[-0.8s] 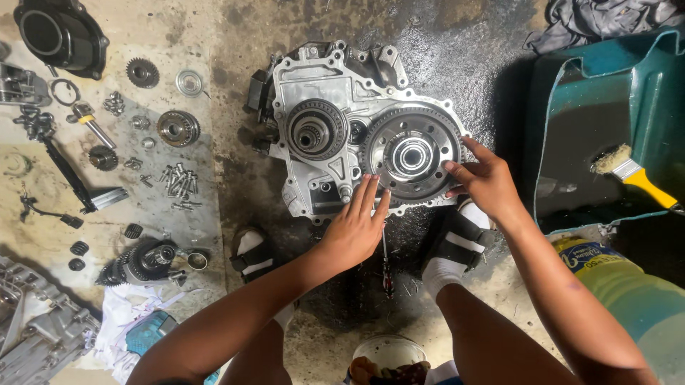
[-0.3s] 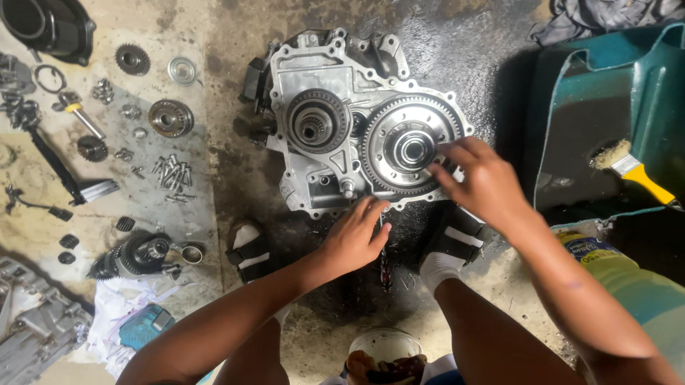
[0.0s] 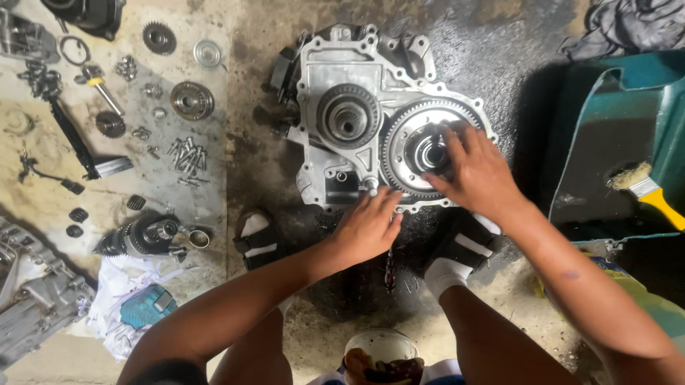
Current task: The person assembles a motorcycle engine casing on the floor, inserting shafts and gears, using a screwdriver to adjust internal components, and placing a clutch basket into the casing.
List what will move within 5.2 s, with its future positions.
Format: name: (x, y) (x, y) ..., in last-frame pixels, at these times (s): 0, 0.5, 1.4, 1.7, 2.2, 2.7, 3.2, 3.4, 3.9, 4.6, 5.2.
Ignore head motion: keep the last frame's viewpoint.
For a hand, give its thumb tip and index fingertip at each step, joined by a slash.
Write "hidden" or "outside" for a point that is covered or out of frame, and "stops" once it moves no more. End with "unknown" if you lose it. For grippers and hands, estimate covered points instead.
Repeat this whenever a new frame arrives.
large steel ring gear with bearing: (432, 151) (431, 150) (434, 152) (430, 152) (430, 152) (419, 152) (414, 152) (413, 150) (431, 152) stops
left hand: (398, 219)/(396, 196) (384, 224)/(398, 196) (378, 215)/(395, 186) (393, 250)/(397, 211) (396, 185)/(384, 153) (429, 174)/(394, 133) (416, 176)/(398, 123) (413, 174)/(395, 125) (425, 163)/(399, 122) (362, 161)/(359, 129) (373, 150)/(373, 119)
right hand: (428, 180)/(445, 130) (427, 176)/(437, 126) (440, 183)/(457, 133) (476, 161)/(498, 134) (468, 153)/(482, 133) (468, 148)/(470, 138) (468, 149)/(470, 139) (465, 150)/(473, 137) (456, 142)/(470, 122) (475, 221)/(472, 218) (379, 271)/(369, 266)

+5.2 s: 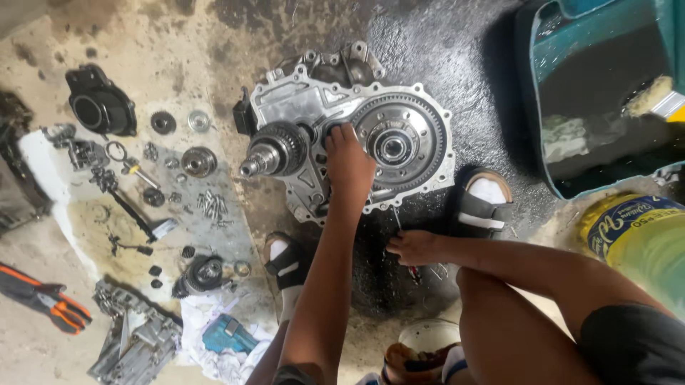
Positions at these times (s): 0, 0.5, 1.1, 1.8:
red and black screwdriver: (408, 256) (412, 274) (435, 121) (424, 121)
left hand: (359, 154)/(348, 127) (369, 157)/(353, 126) (384, 153)/(357, 120) (383, 152)/(359, 121)
right hand: (411, 263)/(401, 260) (442, 267)/(428, 250) (432, 138)/(423, 111) (419, 141)/(403, 118)

